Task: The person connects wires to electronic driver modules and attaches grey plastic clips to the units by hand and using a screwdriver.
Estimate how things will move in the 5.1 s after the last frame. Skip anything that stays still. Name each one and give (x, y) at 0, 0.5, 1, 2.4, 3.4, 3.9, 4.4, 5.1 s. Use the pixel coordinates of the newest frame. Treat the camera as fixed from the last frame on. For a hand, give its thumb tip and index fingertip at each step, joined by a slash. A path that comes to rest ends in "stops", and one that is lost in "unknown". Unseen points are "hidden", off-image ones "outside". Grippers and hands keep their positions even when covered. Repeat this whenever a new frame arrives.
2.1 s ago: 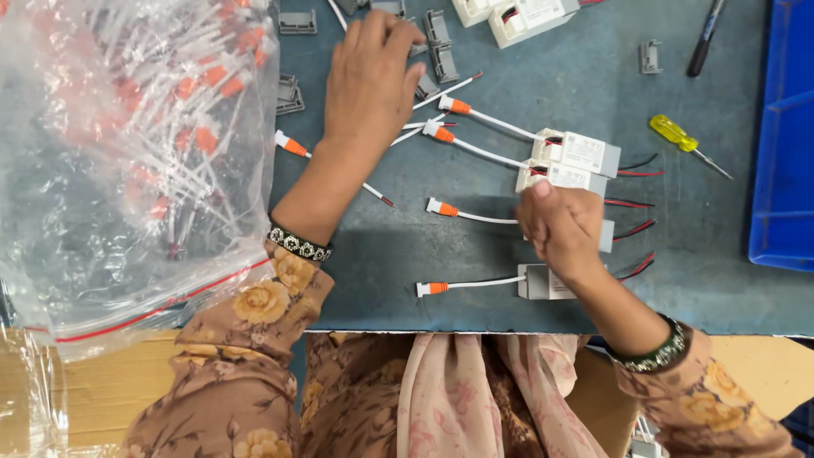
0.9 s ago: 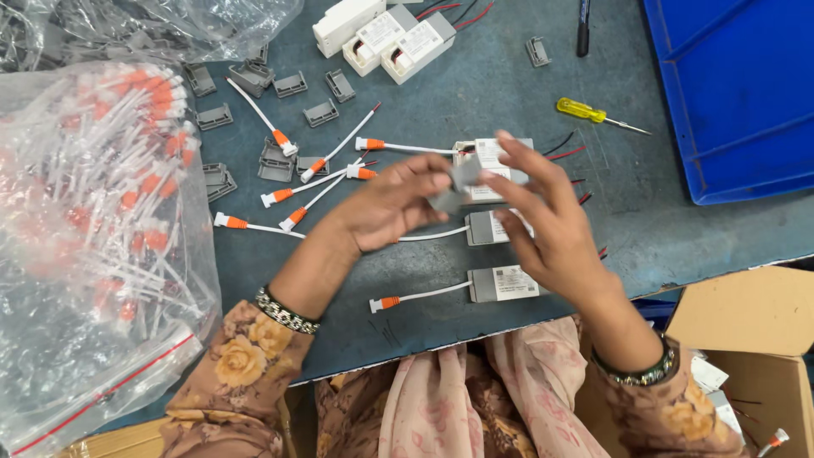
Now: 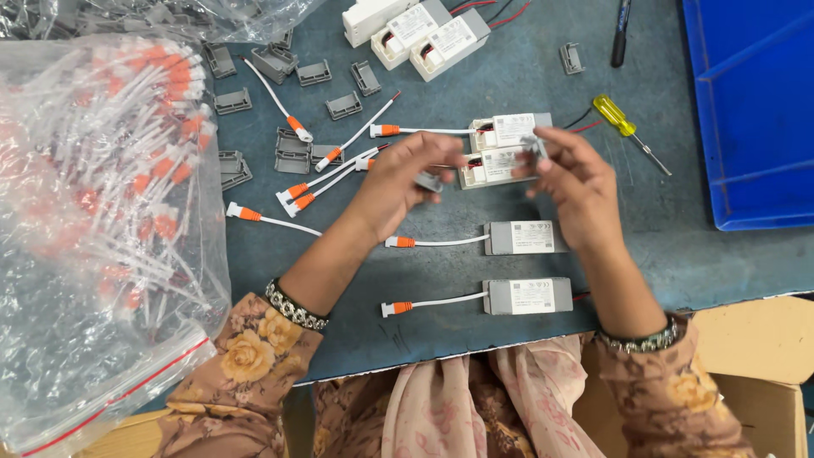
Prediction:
white and grey driver module: (499, 168) (495, 197) (513, 196) (513, 196) (509, 200) (506, 202) (517, 200) (517, 200)
grey plastic clip: (534, 149) (516, 196) (505, 211) (516, 213) (496, 200) stops
left hand: (446, 153)/(458, 152) (467, 209)/(466, 172) (491, 207)/(493, 193) (494, 212)/(491, 197) (456, 201)/(453, 185) (438, 199)/(448, 192) (440, 202)/(450, 197) (449, 198)/(448, 198)
right hand: (536, 162)/(532, 129) (522, 210)/(531, 198) (501, 231)/(510, 191) (540, 214)/(507, 199) (497, 223)/(493, 182) (491, 224)/(477, 186) (495, 184)/(500, 161) (483, 99)/(500, 162)

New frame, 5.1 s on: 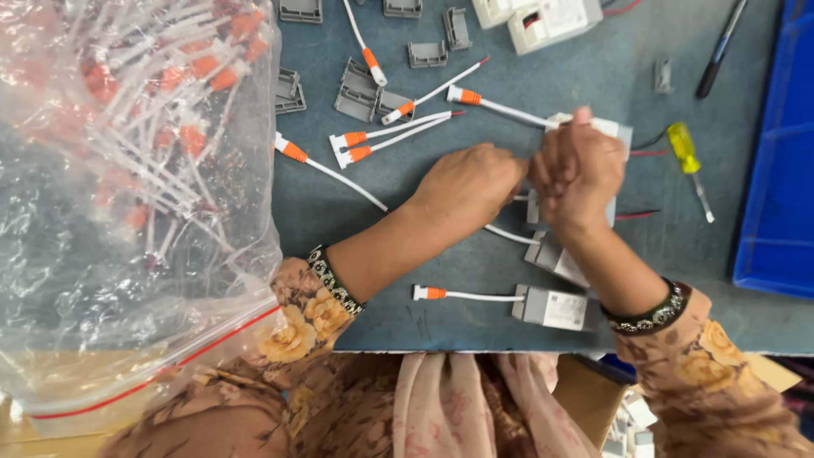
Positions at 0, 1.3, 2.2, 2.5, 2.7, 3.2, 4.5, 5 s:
white and grey driver module: (595, 134) (595, 134) (648, 158) (636, 142) (626, 136) (601, 136) (623, 140) (640, 137)
grey plastic clip: hidden (542, 157) (679, 167) (640, 138) (627, 130) (586, 133) (593, 140) (592, 126)
left hand: (508, 187)/(507, 186) (533, 154)/(554, 142) (528, 140)/(534, 106) (526, 132)/(531, 119) (523, 130)/(526, 121) (515, 130)/(518, 123) stops
right hand: (616, 95)/(598, 168) (537, 168)/(544, 155) (599, 178)/(623, 122) (600, 152)/(606, 95) (591, 145)/(593, 91) (574, 156)/(578, 116) (670, 6)/(645, 86) (596, 27)/(578, 82)

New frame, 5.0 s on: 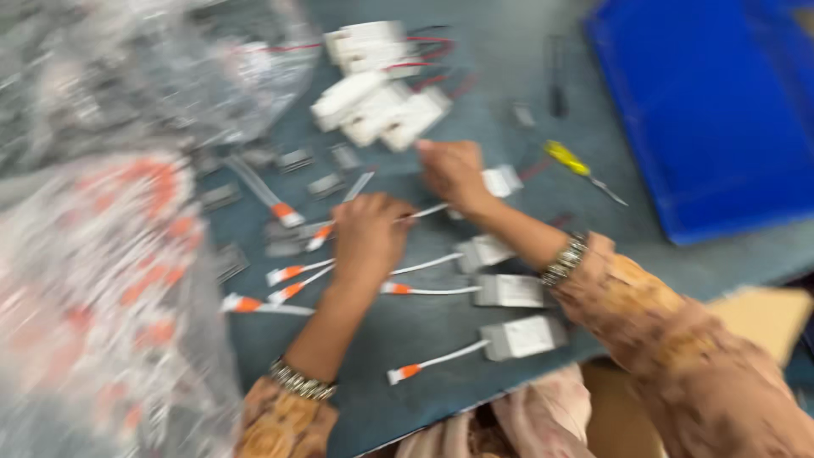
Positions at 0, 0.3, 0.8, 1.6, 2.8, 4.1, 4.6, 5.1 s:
white and grey driver module: (490, 187) (467, 186) (480, 179) (524, 190) hidden hidden hidden hidden
white and grey driver module: (486, 252) (486, 252) (486, 252) (528, 227) hidden hidden hidden hidden
white and grey driver module: (511, 291) (511, 291) (486, 252) hidden hidden hidden hidden hidden
white and grey driver module: (523, 337) (523, 337) (485, 301) (503, 314) hidden hidden hidden hidden
grey plastic clip: (449, 196) (450, 189) (457, 189) (509, 205) hidden hidden hidden hidden
white and grey driver module: (415, 118) (415, 118) (415, 118) (415, 118) (415, 118) (415, 118) (441, 118) (451, 132)
white and grey driver module: (376, 114) (376, 114) (376, 114) (376, 114) (376, 114) (376, 114) (406, 104) (417, 109)
white and grey driver module: (347, 98) (347, 98) (347, 98) (347, 98) (347, 98) (347, 98) (417, 67) (418, 71)
white and grey driver module: (376, 56) (376, 56) (376, 56) (376, 56) (376, 56) (376, 56) (376, 56) (410, 31)
white and grey driver module: (364, 37) (364, 37) (364, 37) (364, 37) (364, 37) (364, 37) (364, 37) (403, 3)
left hand: (413, 218)/(409, 210) (437, 236)/(410, 195) (443, 325)/(415, 205) (334, 228)/(330, 217) (368, 220)/(365, 217) (391, 141)/(386, 125) (401, 82)/(404, 55) (421, 9)/outside
right hand: (420, 133)/(433, 168) (439, 196)/(435, 171) (480, 345)/(462, 252) (453, 242)/(451, 223) (699, 408)/(703, 383) (517, 433)/(511, 424) (544, 347)/(540, 355) (513, 291)/(511, 295)

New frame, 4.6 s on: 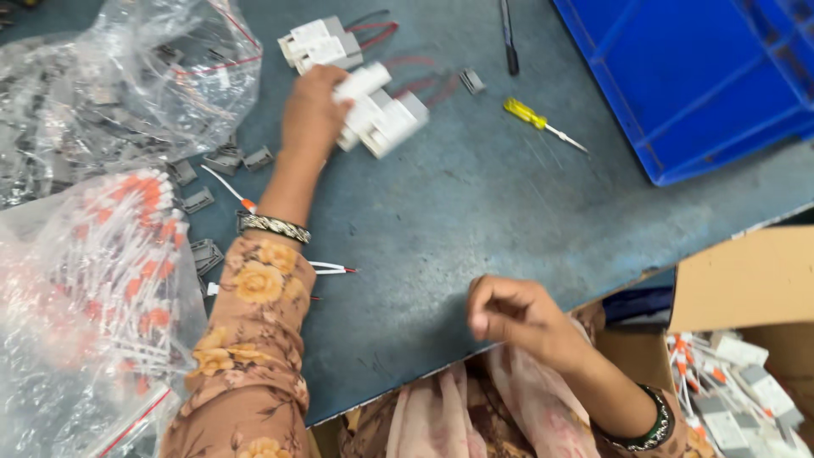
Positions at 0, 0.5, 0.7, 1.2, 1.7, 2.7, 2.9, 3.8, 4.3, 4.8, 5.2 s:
yellow screwdriver: (541, 123) (541, 123) (541, 123) (541, 123) (541, 123) (541, 123) (541, 123) (541, 123) (546, 91) (487, 226) (478, 240)
white and grey driver module: (396, 125) (409, 134) (409, 134) (447, 204) (435, 251) (435, 251) (431, 262) (433, 279) stops
white and grey driver module: (361, 120) (373, 122) (373, 122) (423, 187) (417, 225) (417, 225) (423, 237) (427, 252) stops
white and grey driver module: (360, 85) (362, 88) (368, 81) (428, 155) (419, 196) (419, 196) (420, 212) (419, 228) stops
white and grey driver module: (328, 53) (342, 57) (345, 47) (414, 128) (406, 172) (406, 172) (412, 186) (411, 204) stops
white and grey driver module: (312, 37) (330, 34) (325, 30) (395, 105) (398, 148) (398, 148) (401, 161) (402, 182) stops
white cable with orange connector: (326, 272) (326, 272) (326, 272) (326, 272) (326, 272) (326, 272) (326, 272) (307, 262) (346, 228) (399, 272) (400, 281)
white cable with orange connector: (320, 265) (320, 265) (320, 265) (320, 265) (320, 265) (320, 265) (320, 265) (286, 253) (305, 246) (306, 289) (306, 289)
left hand: (347, 104)/(342, 80) (348, 34)/(325, 3) (373, 48)/(347, 13) (434, 129)/(420, 94) (354, 223)/(348, 179) (390, 143)/(371, 123) (422, 164)/(398, 140) (314, 278)/(309, 244) (354, 224)/(351, 217) (395, 254)/(393, 242) (396, 255)/(397, 251)
right hand: (478, 322)/(482, 330) (482, 273)/(482, 277) (479, 261)/(479, 260) (454, 208)/(452, 173) (556, 184)/(513, 154) (459, 121)/(434, 108) (417, 161)/(414, 140) (529, 130)/(533, 107) (543, 109)/(534, 91) (431, 245)/(428, 236) (428, 253)/(427, 251)

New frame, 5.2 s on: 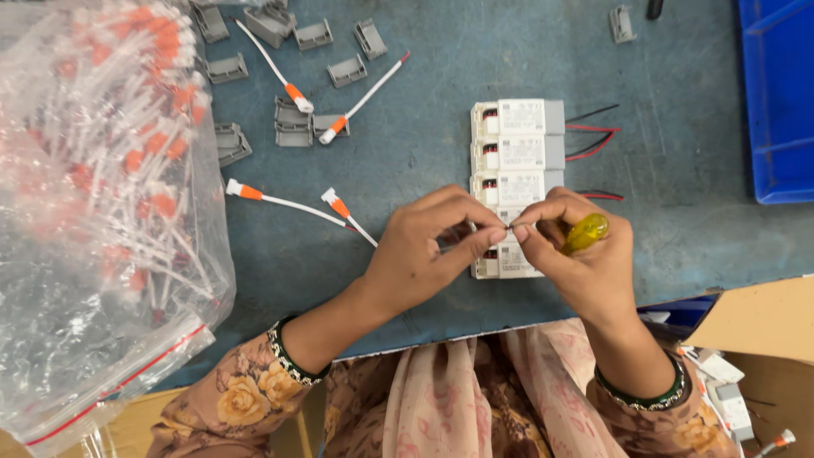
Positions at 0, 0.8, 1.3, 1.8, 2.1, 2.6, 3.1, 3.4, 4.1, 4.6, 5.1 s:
yellow screwdriver: (584, 235) (630, 277) (597, 265) (574, 279) (567, 285) (570, 301) (596, 265) (592, 264) (605, 279) (554, 295) (630, 284)
white and grey driver module: (511, 262) (511, 262) (511, 262) (511, 262) (511, 262) (511, 262) (511, 262) (511, 262) (522, 270) stops
white cable with orange connector: (458, 238) (417, 254) (416, 258) (415, 260) (414, 262) (414, 264) (414, 265) (414, 269) (426, 271) stops
left hand: (498, 236)/(498, 229) (484, 251)/(467, 248) (481, 256)/(465, 252) (480, 259)/(464, 252) (481, 262)/(465, 256) (480, 265)/(469, 257) (483, 263)/(474, 253) (482, 256)/(472, 249) (492, 274)/(486, 262) (499, 269)/(493, 261) (496, 268)/(489, 261)
right hand: (518, 231)/(521, 229) (737, 279)/(633, 293) (683, 251)/(594, 287) (651, 276)/(563, 294) (640, 290)/(555, 292) (659, 323)/(561, 305) (710, 269)/(594, 284) (705, 266)/(592, 283) (634, 297)/(590, 281) (521, 275)/(523, 259) (642, 294)/(605, 285)

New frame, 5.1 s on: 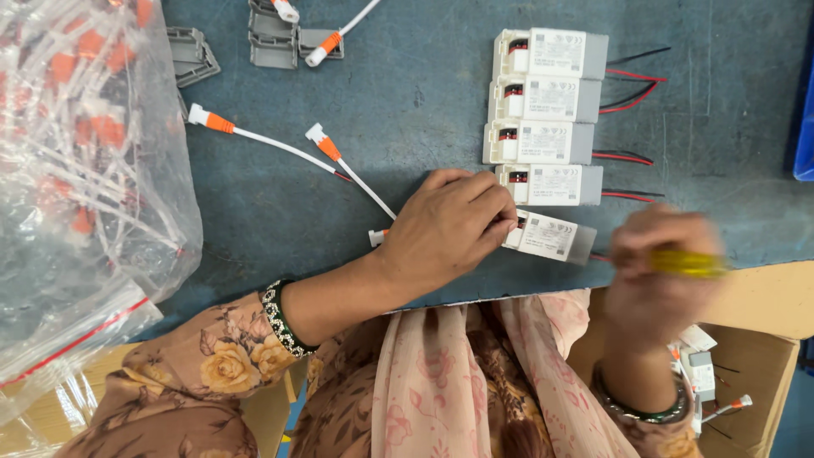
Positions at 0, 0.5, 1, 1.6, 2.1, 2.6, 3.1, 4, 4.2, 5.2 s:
yellow screwdriver: (668, 261) (651, 233) (637, 245) (619, 253) (626, 258) (631, 258) (641, 237) (580, 259) (587, 262) (589, 284)
white cable with orange connector: (438, 233) (439, 235) (438, 238) hidden hidden (447, 229) (437, 219) (440, 250) (452, 245) (462, 249)
left hand: (510, 227)/(503, 219) (513, 229)/(504, 218) (508, 220)/(504, 206) (512, 231)/(518, 216) (511, 219)/(512, 218) (496, 227)/(508, 219) (506, 220)/(509, 199) (448, 223)/(436, 188) (484, 255)/(470, 236) (502, 257)/(490, 246)
right hand: (684, 274)/(634, 258) (783, 242)/(653, 252) (764, 265)/(644, 249) (702, 257)/(616, 254) (690, 269)/(606, 256) (706, 274)/(608, 256) (767, 268)/(649, 252) (544, 266)/(555, 214) (546, 264)/(559, 213) (544, 272)/(562, 226)

